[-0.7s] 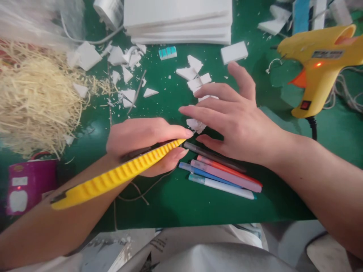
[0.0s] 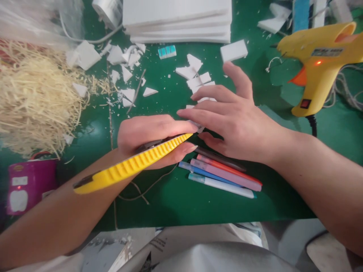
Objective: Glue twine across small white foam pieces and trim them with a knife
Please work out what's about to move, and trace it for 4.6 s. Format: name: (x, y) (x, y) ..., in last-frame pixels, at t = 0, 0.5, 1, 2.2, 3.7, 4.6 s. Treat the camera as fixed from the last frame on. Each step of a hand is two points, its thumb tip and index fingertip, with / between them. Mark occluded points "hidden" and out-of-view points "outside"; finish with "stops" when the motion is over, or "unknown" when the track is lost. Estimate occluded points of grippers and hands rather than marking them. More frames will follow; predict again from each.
yellow utility knife: (136, 162) (136, 159) (136, 158) (135, 164) (139, 162) (142, 167)
left hand: (197, 142)/(198, 135) (197, 141)/(196, 135) (191, 134)/(196, 137) (195, 139)/(195, 131) stops
right hand: (203, 125)/(177, 116) (201, 124)/(178, 121) (201, 125)/(180, 120) (203, 123)/(177, 109) (203, 123)/(176, 111) (202, 123)/(175, 113)

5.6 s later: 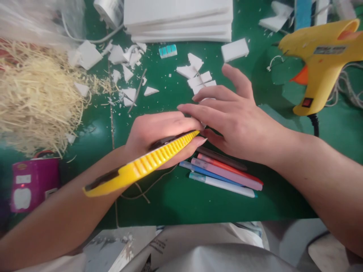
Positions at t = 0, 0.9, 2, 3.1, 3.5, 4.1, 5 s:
yellow utility knife: (145, 164) (142, 159) (143, 161) (142, 161) (141, 159) (139, 156) (139, 154)

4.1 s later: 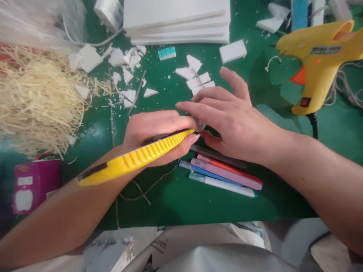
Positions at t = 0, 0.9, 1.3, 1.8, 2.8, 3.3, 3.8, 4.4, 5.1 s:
yellow utility knife: (139, 157) (139, 155) (112, 160) (116, 164) (126, 146) (127, 147) stops
left hand: (193, 133)/(199, 136) (196, 132)/(199, 134) (178, 128)/(184, 125) (182, 129)/(184, 124) (184, 121)/(189, 122) (187, 124)/(190, 123) (183, 123)/(192, 124) (186, 126)/(191, 127) (191, 121)/(193, 127)
right hand: (202, 123)/(174, 112) (205, 122)/(172, 110) (201, 125)/(178, 112) (203, 121)/(193, 123) (204, 121)/(193, 120) (204, 121)/(194, 120) (204, 122)/(193, 120) (204, 122)/(194, 119) (199, 122)/(198, 117)

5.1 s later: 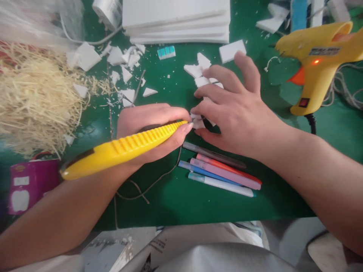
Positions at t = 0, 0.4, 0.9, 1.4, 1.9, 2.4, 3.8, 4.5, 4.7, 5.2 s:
yellow utility knife: (128, 148) (127, 151) (129, 154) (129, 156) (130, 156) (129, 157) (131, 156) (132, 160) (130, 161) (128, 158)
left hand: (190, 121)/(192, 126) (184, 122)/(189, 125) (186, 127)/(193, 130) (188, 129)/(194, 129) stops
right hand: (199, 122)/(198, 117) (198, 121)/(195, 117) (199, 121)/(194, 121) (198, 122)/(194, 118) (200, 121)/(193, 120) (198, 120)/(193, 123) (198, 122)/(193, 121) (198, 120)/(192, 123) stops

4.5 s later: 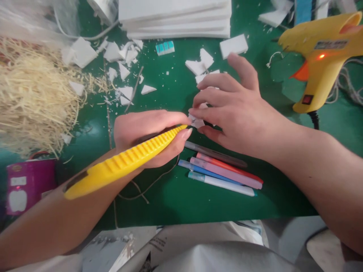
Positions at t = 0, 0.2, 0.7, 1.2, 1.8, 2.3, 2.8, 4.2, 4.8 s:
yellow utility knife: (130, 159) (129, 160) (126, 158) (133, 160) (128, 155) (132, 155) (89, 149) (84, 162) (90, 158)
white foam pieces joined by twine: (197, 120) (197, 120) (197, 120) (198, 121) (198, 120) (197, 120) (196, 117) (202, 100) (189, 121)
left hand: (187, 125)/(192, 126) (186, 126)/(191, 125) (189, 125)/(195, 130) (190, 128)/(195, 131) (189, 125)/(195, 129) (191, 125)/(195, 128) (163, 108)/(164, 103) (131, 144)/(163, 99) unknown
right hand: (199, 118)/(192, 122) (198, 119)/(192, 122) (198, 119)/(192, 122) (198, 120)/(191, 122) (199, 118)/(192, 122) (199, 119)/(191, 122) (201, 117)/(187, 114) (198, 120)/(190, 98) (191, 129)/(169, 111)

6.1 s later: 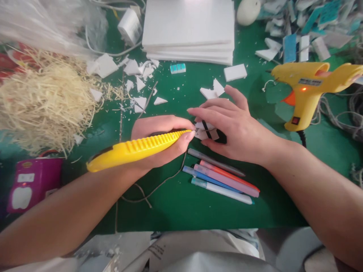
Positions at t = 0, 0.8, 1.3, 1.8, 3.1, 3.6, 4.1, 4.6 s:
yellow utility knife: (141, 149) (138, 151) (136, 153) (132, 150) (142, 144) (142, 146) (144, 146) (149, 150)
left hand: (194, 132)/(198, 135) (189, 130)/(195, 133) (189, 131)/(194, 133) (184, 126)/(190, 128) (189, 125)/(193, 123) (189, 125)/(194, 122) (190, 126)/(194, 124) (195, 127)/(198, 126)
right hand: (207, 135)/(183, 116) (205, 134)/(183, 118) (206, 133)/(184, 120) (206, 135)/(188, 119) (197, 131)/(199, 131) (198, 130)/(200, 131) (197, 130)/(200, 130) (197, 129)/(187, 102)

